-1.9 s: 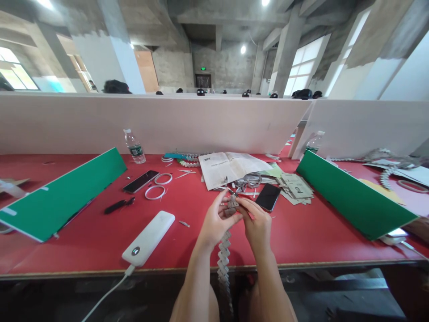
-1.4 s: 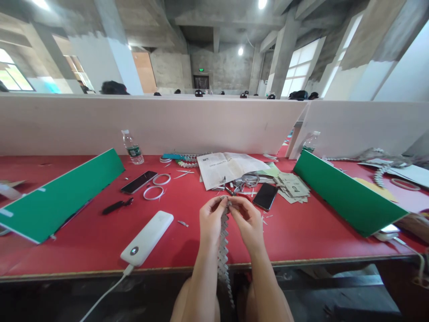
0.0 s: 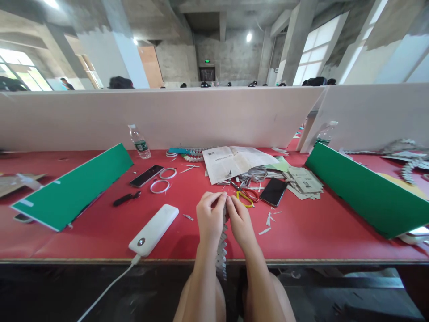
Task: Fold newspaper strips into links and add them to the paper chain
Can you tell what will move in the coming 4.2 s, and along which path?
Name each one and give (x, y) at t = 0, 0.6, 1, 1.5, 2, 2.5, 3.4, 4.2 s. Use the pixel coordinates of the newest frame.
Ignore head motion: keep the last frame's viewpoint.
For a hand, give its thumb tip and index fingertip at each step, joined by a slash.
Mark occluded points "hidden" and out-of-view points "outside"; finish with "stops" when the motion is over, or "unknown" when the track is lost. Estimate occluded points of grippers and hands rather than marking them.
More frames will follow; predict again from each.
zigzag newspaper chain: (222, 246) (219, 249) (221, 242) (220, 238) (216, 238) (218, 235) (220, 245) (216, 250)
left hand: (224, 193)/(228, 196) (223, 194)/(229, 198) (221, 192)/(223, 193) (220, 192)/(227, 196) (205, 187)/(220, 186) (207, 188)/(218, 189) (230, 198)/(229, 207) (219, 188)/(224, 197)
right hand: (227, 199)/(224, 209) (227, 199)/(227, 213) (223, 200)/(221, 209) (250, 194)/(244, 204) (242, 190)/(238, 185) (241, 184)/(243, 181) (247, 184)/(240, 185) (237, 193)/(241, 183)

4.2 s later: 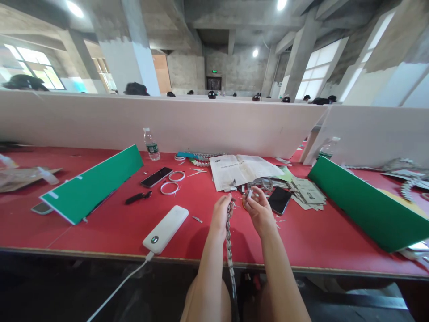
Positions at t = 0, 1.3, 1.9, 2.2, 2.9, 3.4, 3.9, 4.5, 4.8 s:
zigzag newspaper chain: (229, 249) (230, 241) (237, 251) (239, 253) (234, 241) (238, 240) (246, 243) (248, 247) (250, 246)
folded newspaper strip: (249, 194) (245, 203) (230, 215) (226, 212) (246, 207) (257, 203) (257, 204) (261, 205) (262, 205)
left hand: (233, 192)/(236, 201) (221, 197)/(228, 193) (223, 192)/(218, 187) (225, 191)/(220, 186) (229, 193)/(229, 186) (245, 200)/(244, 192) (259, 211)/(256, 205) (259, 212)/(257, 211) (261, 213)/(259, 212)
right hand: (248, 198)/(252, 188) (246, 206)/(246, 207) (232, 217)/(231, 217) (230, 215)/(227, 214) (248, 209)/(245, 207) (257, 206)/(256, 202) (261, 205)/(259, 205) (263, 206)/(262, 205) (265, 206)/(264, 206)

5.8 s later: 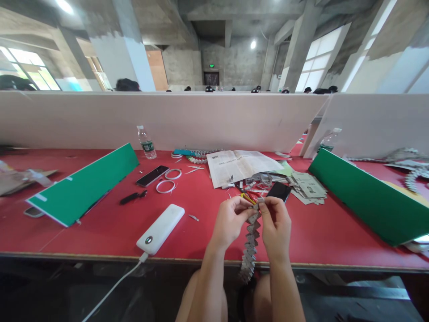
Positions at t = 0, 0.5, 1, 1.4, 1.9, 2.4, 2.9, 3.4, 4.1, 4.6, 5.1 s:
zigzag newspaper chain: (251, 242) (252, 240) (249, 240) (250, 242) (256, 240) (254, 240) (249, 240) (249, 240) (240, 241) stops
folded newspaper strip: (260, 201) (260, 197) (252, 200) (254, 200) (259, 200) (257, 201) (255, 202) (255, 203) (251, 210) stops
left hand: (258, 209)/(254, 209) (245, 200)/(243, 199) (245, 200)/(246, 194) (247, 201)/(248, 194) (253, 200)/(253, 195) (252, 200)/(253, 196) (254, 204)/(255, 197) (253, 205)/(254, 198) (251, 210)/(245, 194) stops
right hand: (262, 203)/(261, 203) (261, 202)/(261, 199) (255, 206)/(254, 200) (258, 206)/(257, 201) (261, 204)/(261, 204) (260, 206)/(259, 207) (261, 207)/(257, 206) (261, 207)/(261, 205) (257, 215)/(251, 204) (257, 218)/(252, 205) (258, 214)/(250, 207)

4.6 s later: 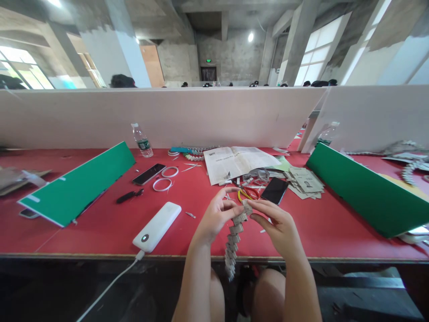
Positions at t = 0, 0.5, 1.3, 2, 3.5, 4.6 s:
zigzag newspaper chain: (233, 240) (233, 240) (232, 240) (228, 241) (218, 235) (236, 234)
folded newspaper strip: (247, 207) (245, 207) (246, 206) (244, 205) (234, 201) (242, 197)
left hand: (246, 204)/(241, 191) (247, 207)/(242, 193) (246, 206)/(242, 194) (245, 206)/(240, 192) (231, 203)/(226, 182) (243, 202)/(240, 214)
right hand: (252, 214)/(247, 201) (254, 210)/(245, 203) (252, 210)/(244, 204) (252, 210)/(245, 206) (237, 202)/(233, 196) (244, 197)/(240, 196)

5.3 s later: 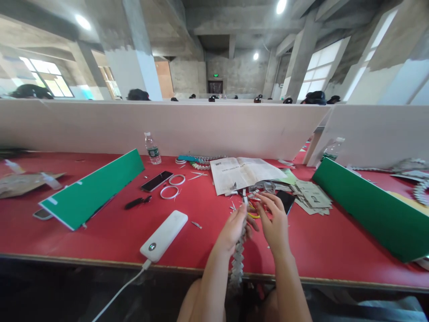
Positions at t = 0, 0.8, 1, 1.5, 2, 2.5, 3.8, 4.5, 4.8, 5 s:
zigzag newspaper chain: (239, 250) (219, 246) (219, 247) (220, 248) (230, 250) (231, 255) (231, 252) (228, 254) (232, 247) (238, 246)
folded newspaper strip: hidden hidden hidden (258, 190) (243, 198) (237, 205) (241, 205) (241, 207) (252, 202) (252, 200)
left hand: (246, 202)/(256, 211) (206, 196)/(213, 196) (207, 196)/(213, 196) (207, 198)/(214, 197) (236, 202)/(225, 203) (238, 202)/(227, 207) (246, 208)/(235, 207) (244, 208)/(231, 207) (225, 196)/(233, 197) (237, 199)/(237, 190)
right hand: (260, 203)/(256, 195) (256, 192)/(260, 192) (255, 194)/(258, 193) (256, 190)/(255, 190) (245, 199)/(245, 197) (245, 210)/(242, 207) (250, 207)/(249, 204) (248, 208)/(246, 207) (256, 205)/(255, 200) (256, 204)/(252, 199)

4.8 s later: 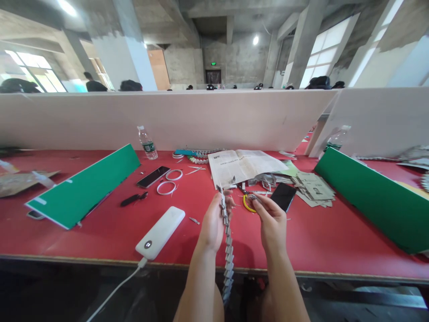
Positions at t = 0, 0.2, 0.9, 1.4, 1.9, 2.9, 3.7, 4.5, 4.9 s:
zigzag newspaper chain: (229, 246) (234, 244) (241, 245) (240, 245) (242, 245) (244, 243) (244, 243) (245, 245) (247, 248)
left hand: (221, 192)/(229, 192) (233, 195)/(234, 185) (250, 202)/(246, 189) (247, 201)/(242, 188) (250, 203)/(243, 188) (254, 204)/(247, 191) (256, 208)/(247, 190) (255, 207)/(249, 188) (250, 202)/(246, 190)
right hand: (254, 200)/(254, 194) (254, 199)/(251, 194) (255, 201)/(255, 198) (247, 206)/(247, 205) (251, 204)/(249, 197) (254, 203)/(256, 197) (255, 205)/(255, 199) (254, 205)/(256, 202) (253, 203)/(251, 194)

